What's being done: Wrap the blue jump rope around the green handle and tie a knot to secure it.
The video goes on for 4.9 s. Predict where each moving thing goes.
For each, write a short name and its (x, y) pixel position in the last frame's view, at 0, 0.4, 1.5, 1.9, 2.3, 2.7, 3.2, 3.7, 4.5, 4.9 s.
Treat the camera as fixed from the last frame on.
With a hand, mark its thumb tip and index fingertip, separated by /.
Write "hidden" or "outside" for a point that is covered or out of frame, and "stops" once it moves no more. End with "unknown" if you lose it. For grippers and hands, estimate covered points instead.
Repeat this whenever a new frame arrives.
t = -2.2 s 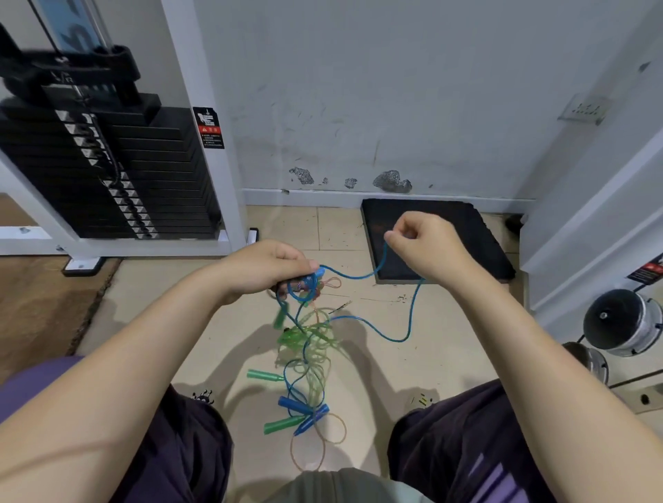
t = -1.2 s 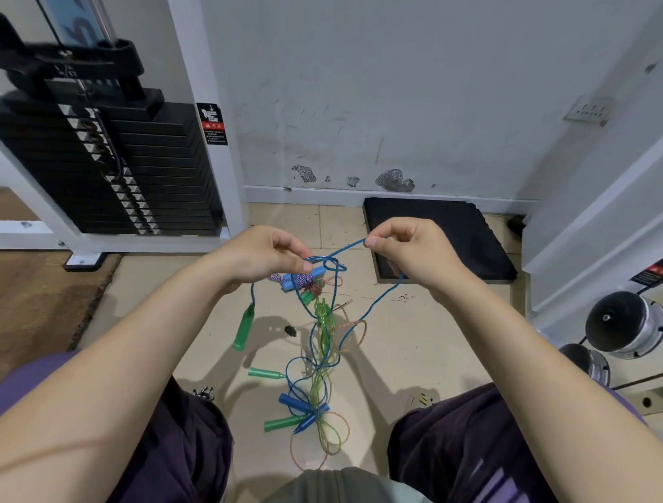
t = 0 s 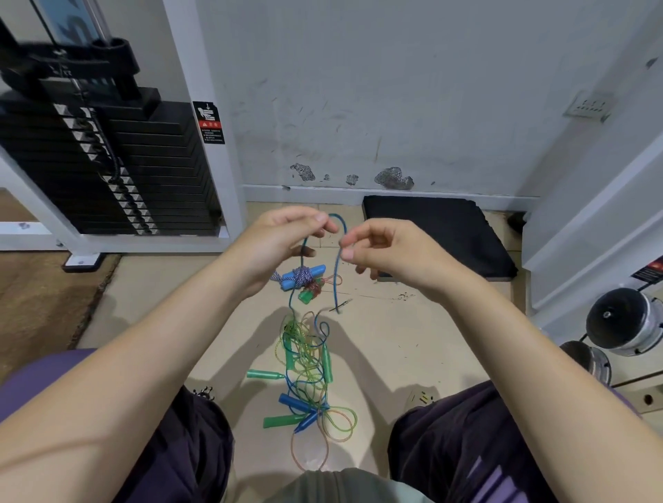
blue jump rope with green handles: (338, 254) (345, 265) (323, 299) (322, 276) (328, 280) (331, 266) (324, 302) (333, 288) (330, 270) (345, 253)
tangle of green and orange jump ropes: (306, 371) (309, 370) (300, 389) (302, 385) (303, 376) (300, 381) (313, 381) (301, 365) (323, 337) (324, 310)
left hand: (325, 218)/(335, 228) (337, 232)/(334, 252) (341, 258)/(330, 274) (318, 287)/(316, 303) (335, 258)/(335, 279) (333, 273)/(337, 281) (340, 270)/(333, 289) (339, 287)/(344, 299) (328, 236)/(334, 247) (304, 214)/(315, 229)
right hand: (340, 257)/(343, 246) (341, 244)/(349, 244) (336, 265)/(342, 228) (370, 218)/(371, 234) (362, 221)/(366, 197) (347, 242)/(352, 256) (371, 217)/(363, 201) (344, 266)/(351, 272) (341, 273)/(343, 270) (373, 233)/(375, 240)

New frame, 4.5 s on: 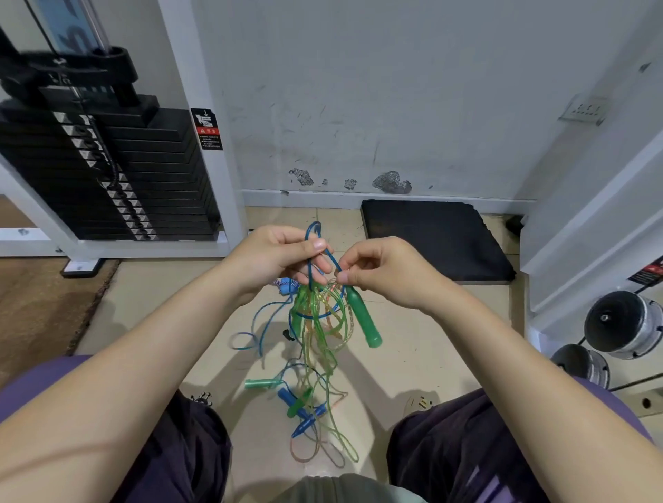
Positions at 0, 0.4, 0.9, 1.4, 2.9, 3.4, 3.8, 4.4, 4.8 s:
blue jump rope with green handles: (326, 275) (341, 258) (322, 256) (319, 277) (310, 277) (300, 278) (322, 299) (303, 275) (318, 290)
tangle of green and orange jump ropes: (319, 342) (320, 315) (309, 309) (316, 385) (293, 391) stops
left hand: (324, 242)/(330, 253) (300, 219)/(311, 234) (252, 193)/(270, 204) (304, 213)/(326, 224) (302, 266)/(299, 284) (295, 261)/(291, 278) (326, 254)/(329, 271) (298, 255)/(296, 271) (318, 261)/(323, 277)
right hand: (337, 278)/(339, 275) (369, 238)/(370, 245) (414, 202)/(415, 207) (330, 259)/(330, 259) (356, 251)/(362, 240) (345, 246)/(360, 248) (331, 255)/(348, 222) (343, 249)/(352, 247) (330, 265)/(345, 253)

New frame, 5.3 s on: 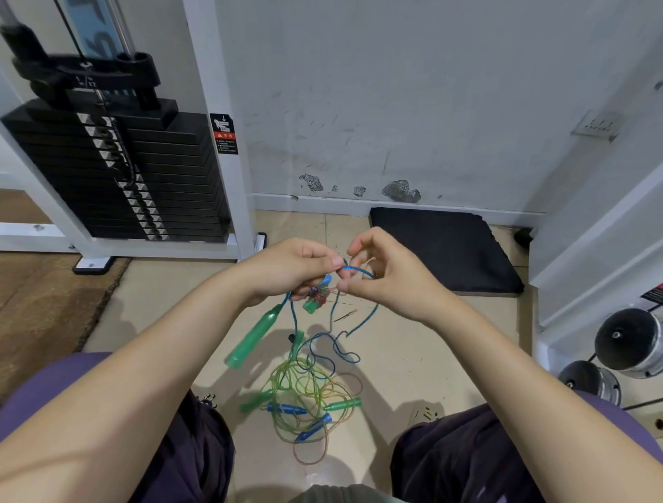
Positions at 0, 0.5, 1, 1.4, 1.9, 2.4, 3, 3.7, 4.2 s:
blue jump rope with green handles: (334, 301) (333, 307) (328, 291) (330, 310) (329, 311) (328, 309) (319, 315) (322, 271) (333, 276)
left hand: (342, 261)/(347, 279) (338, 271)/(340, 287) (320, 277)/(319, 297) (343, 271)/(340, 288) (346, 265)/(346, 281) (344, 267)/(346, 282) (344, 270)/(346, 285) (342, 279)/(336, 284) (354, 283)/(345, 290)
right hand: (337, 284)/(351, 256) (345, 269)/(358, 239) (367, 255)/(378, 258) (337, 287)/(349, 262) (341, 282)/(350, 259) (341, 276)/(348, 263) (348, 276)/(357, 285) (376, 236)/(377, 245) (353, 260)/(352, 261)

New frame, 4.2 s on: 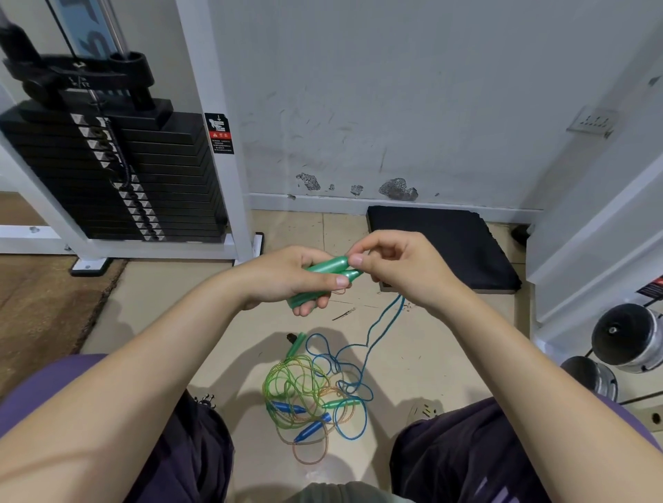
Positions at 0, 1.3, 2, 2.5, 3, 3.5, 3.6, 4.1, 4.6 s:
blue jump rope with green handles: (329, 275) (328, 263) (356, 297) (349, 293) (357, 302) (359, 306) (359, 304) (356, 301) (351, 278)
left hand: (350, 281)/(342, 289) (332, 275)/(313, 281) (361, 304)/(347, 312) (358, 290)/(348, 300) (357, 296)/(343, 308) (360, 306)/(347, 315) (363, 306)/(351, 316) (365, 300)/(346, 313) (348, 265)/(346, 287)
right hand: (350, 258)/(348, 259) (348, 268)/(350, 270) (347, 265)/(364, 258) (336, 268)/(364, 258) (339, 279)/(337, 265) (344, 283)/(351, 270) (343, 278)/(355, 265) (339, 265)/(363, 261) (346, 254)/(356, 269)

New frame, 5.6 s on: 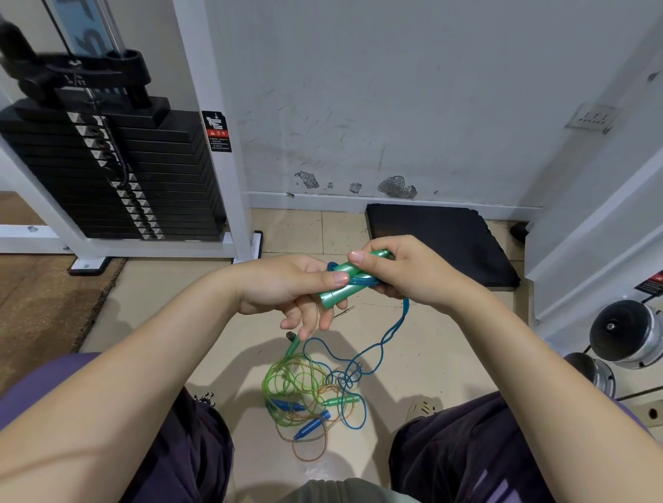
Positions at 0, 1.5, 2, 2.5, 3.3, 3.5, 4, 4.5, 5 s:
blue jump rope with green handles: (352, 278) (354, 288) (350, 282) (354, 278) (339, 211) (327, 214) (349, 277) (352, 293) (346, 250)
left hand: (351, 275)/(343, 303) (361, 284)/(351, 296) (354, 280)/(339, 299) (352, 276)/(345, 290) (325, 212)/(332, 238) (316, 213)/(314, 235) (348, 276)/(331, 294) (350, 295)/(335, 307) (341, 247)/(336, 267)
right hand: (347, 249)/(358, 276) (345, 250)/(358, 268) (344, 243)/(351, 259) (347, 250)/(353, 264) (349, 252)/(341, 273) (341, 254)/(343, 272) (344, 257)/(358, 263) (341, 268)/(364, 261) (352, 247)/(341, 242)

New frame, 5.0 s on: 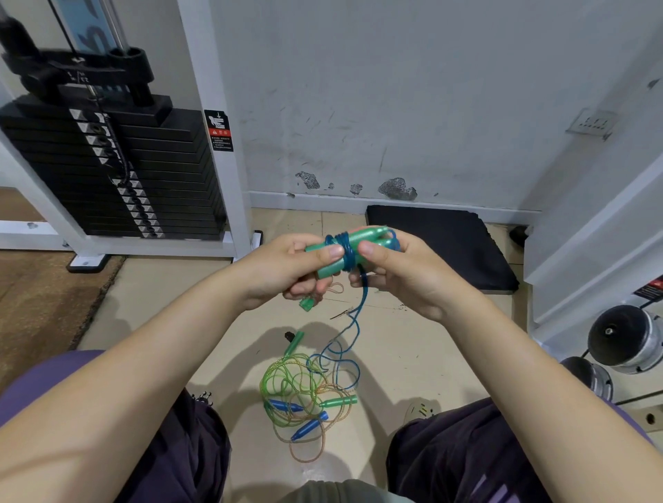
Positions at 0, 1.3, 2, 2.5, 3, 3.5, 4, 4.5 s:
blue jump rope with green handles: (347, 251) (352, 277) (355, 285) (355, 285) (336, 218) (331, 223) (341, 274) (344, 285)
left hand: (342, 249)/(337, 269) (347, 274)/(338, 297) (355, 288)/(332, 303) (353, 290)/(336, 298) (327, 219)/(326, 239) (325, 219)/(322, 242) (344, 274)/(322, 297) (346, 282)/(331, 298)
right hand: (353, 248)/(343, 243) (352, 243)/(361, 260) (346, 251)/(348, 262) (344, 256)/(354, 262) (343, 251)/(342, 251) (343, 251)/(346, 273) (349, 256)/(368, 261) (342, 256)/(349, 273)

